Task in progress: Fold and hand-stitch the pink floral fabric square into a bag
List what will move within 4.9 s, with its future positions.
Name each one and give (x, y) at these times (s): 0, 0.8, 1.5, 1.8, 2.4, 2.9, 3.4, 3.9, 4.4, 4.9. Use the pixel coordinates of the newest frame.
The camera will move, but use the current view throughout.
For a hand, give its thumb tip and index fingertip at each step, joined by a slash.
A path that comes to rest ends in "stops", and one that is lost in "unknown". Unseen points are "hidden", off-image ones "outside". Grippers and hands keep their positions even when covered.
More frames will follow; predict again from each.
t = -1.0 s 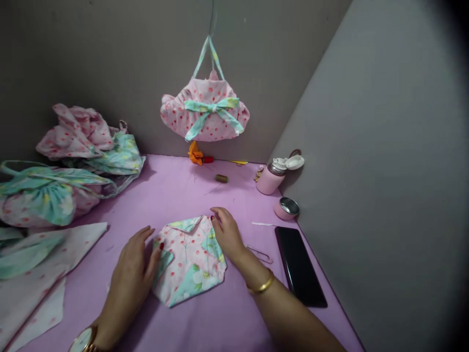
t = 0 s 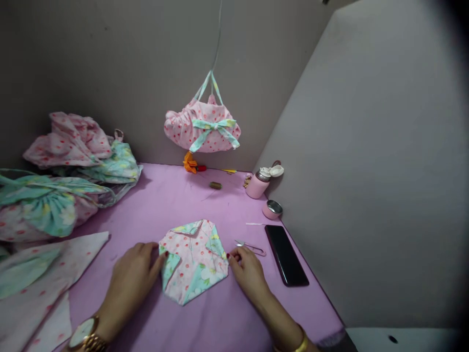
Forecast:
pink and mint floral fabric square: (193, 259) (188, 270) (185, 270) (190, 270) (188, 266) stops
sewing needle with thread: hidden hidden (189, 244) (236, 221) (225, 267) (220, 284) (220, 280) (211, 290) (215, 286) (211, 291)
left hand: (163, 253)/(159, 251) (180, 263)/(183, 267) (180, 242)/(188, 232) (184, 248)/(192, 238) (184, 290)/(190, 288) (206, 313)/(210, 319) (207, 292)/(202, 287) (206, 290)/(206, 288) (205, 290)/(202, 286) (206, 291)/(205, 288)
right hand: (233, 256)/(230, 261) (210, 266)/(202, 266) (194, 252)/(187, 256) (236, 215)/(238, 218) (221, 280)/(221, 273) (222, 296)/(219, 305) (226, 287)/(219, 287) (217, 293)/(209, 298) (223, 289)/(216, 293) (220, 293)/(213, 300)

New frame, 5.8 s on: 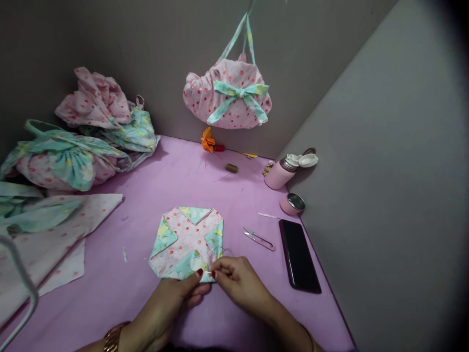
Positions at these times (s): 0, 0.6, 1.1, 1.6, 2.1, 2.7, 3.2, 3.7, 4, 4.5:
sewing needle with thread: (209, 272) (209, 272) (206, 272) (203, 271) (206, 262) (284, 231) (229, 253) (199, 278) stops
left hand: (206, 272)/(206, 269) (205, 271)/(206, 270) (204, 273)/(204, 269) (205, 271)/(208, 270) (205, 272)/(206, 265) (201, 272)/(198, 264) (196, 271)/(198, 268) stops
right hand: (216, 272)/(211, 281) (214, 271)/(210, 279) (214, 272)/(207, 278) (208, 269)/(204, 269) (210, 260)/(206, 268) (289, 229)/(294, 230) (234, 249)/(228, 249) (207, 281)/(194, 280) stops

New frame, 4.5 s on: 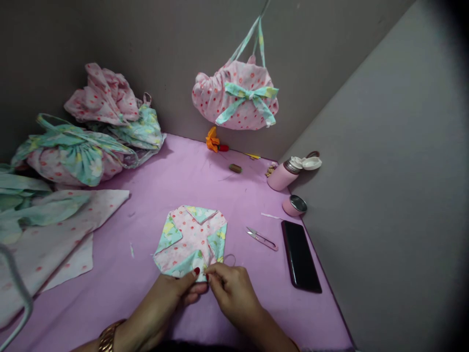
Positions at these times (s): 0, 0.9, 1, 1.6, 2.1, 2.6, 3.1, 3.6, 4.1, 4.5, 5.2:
sewing needle with thread: (204, 274) (204, 273) (204, 273) (202, 272) (201, 272) (202, 267) (203, 261) (202, 266) (273, 236) (298, 237) (198, 277)
left hand: (203, 267)/(206, 263) (204, 268)/(206, 266) (204, 269)/(206, 271) (204, 268)/(205, 270) (205, 268)/(206, 272) (205, 271)/(206, 274) (205, 270)/(205, 265) (204, 270)/(207, 264) (199, 268)/(197, 262) (200, 268)/(197, 262) (192, 267)/(195, 266)
right hand: (211, 276)/(202, 279) (207, 274)/(206, 278) (207, 275)/(204, 279) (209, 274)/(201, 279) (210, 275)/(202, 272) (201, 269)/(197, 273) (208, 262)/(201, 269) (207, 265)/(202, 274) (273, 232)/(275, 234) (294, 234)/(299, 237) (204, 282)/(194, 283)

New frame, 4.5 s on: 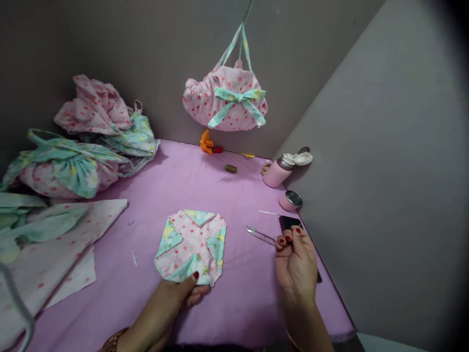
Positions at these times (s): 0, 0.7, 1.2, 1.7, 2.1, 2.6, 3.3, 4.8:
sewing needle with thread: (294, 231) (201, 278) (201, 278) (201, 279) (200, 278) (200, 279) (199, 277) (284, 232)
right hand: (290, 228)/(295, 230) (208, 283)/(198, 285) (208, 281)/(199, 288) (208, 280)/(199, 288) (206, 282)/(198, 286) (204, 280)/(197, 284) (206, 278)/(199, 281) (282, 230)/(283, 237)

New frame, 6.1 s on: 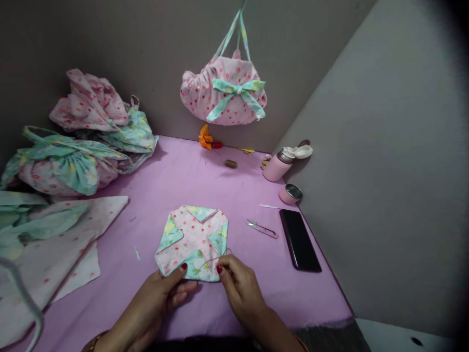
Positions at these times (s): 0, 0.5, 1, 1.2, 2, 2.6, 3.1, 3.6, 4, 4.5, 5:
sewing needle with thread: (218, 263) (202, 274) (202, 274) (202, 274) (200, 274) (199, 276) (194, 273) (199, 265) (266, 229) (214, 256) (192, 276)
left hand: (194, 266)/(191, 262) (194, 267)/(195, 265) (194, 265)/(195, 262) (196, 264)/(196, 261) (195, 263)/(199, 263) (196, 264)/(198, 265) (196, 266)/(199, 269) (195, 266)/(199, 264) (193, 265)/(193, 262) (188, 265)/(189, 265) (187, 264)/(189, 269)
right hand: (223, 270)/(215, 273) (210, 277)/(202, 281) (209, 278)/(201, 286) (210, 278)/(201, 285) (206, 277)/(200, 283) (204, 275)/(197, 281) (197, 277)/(192, 270) (208, 260)/(202, 267) (267, 229)/(269, 231) (218, 258)/(213, 260) (200, 277)/(188, 278)

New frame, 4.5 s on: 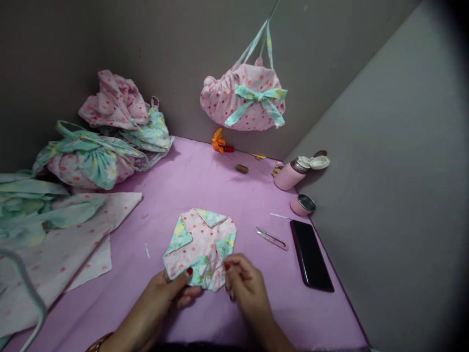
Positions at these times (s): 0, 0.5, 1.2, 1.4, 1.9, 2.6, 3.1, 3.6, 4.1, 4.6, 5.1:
sewing needle with thread: (224, 262) (200, 280) (200, 280) (200, 281) (199, 280) (193, 277) (280, 243) (213, 268) (195, 280) stops
left hand: (198, 268)/(198, 268) (197, 268)/(198, 273) (198, 270)/(201, 274) (199, 270)/(201, 273) (200, 271)/(200, 275) (201, 273)/(199, 283) (196, 270)/(195, 267) (192, 270)/(192, 274) (192, 271)/(192, 279) stops
right hand: (228, 265)/(223, 266) (208, 283)/(196, 282) (205, 283)/(197, 287) (205, 283)/(198, 288) (204, 280)/(198, 287) (199, 283)/(192, 288) (281, 243)/(284, 246) (216, 269)/(211, 273) (201, 283)/(189, 286) (202, 282)/(191, 287) (200, 282)/(193, 288)

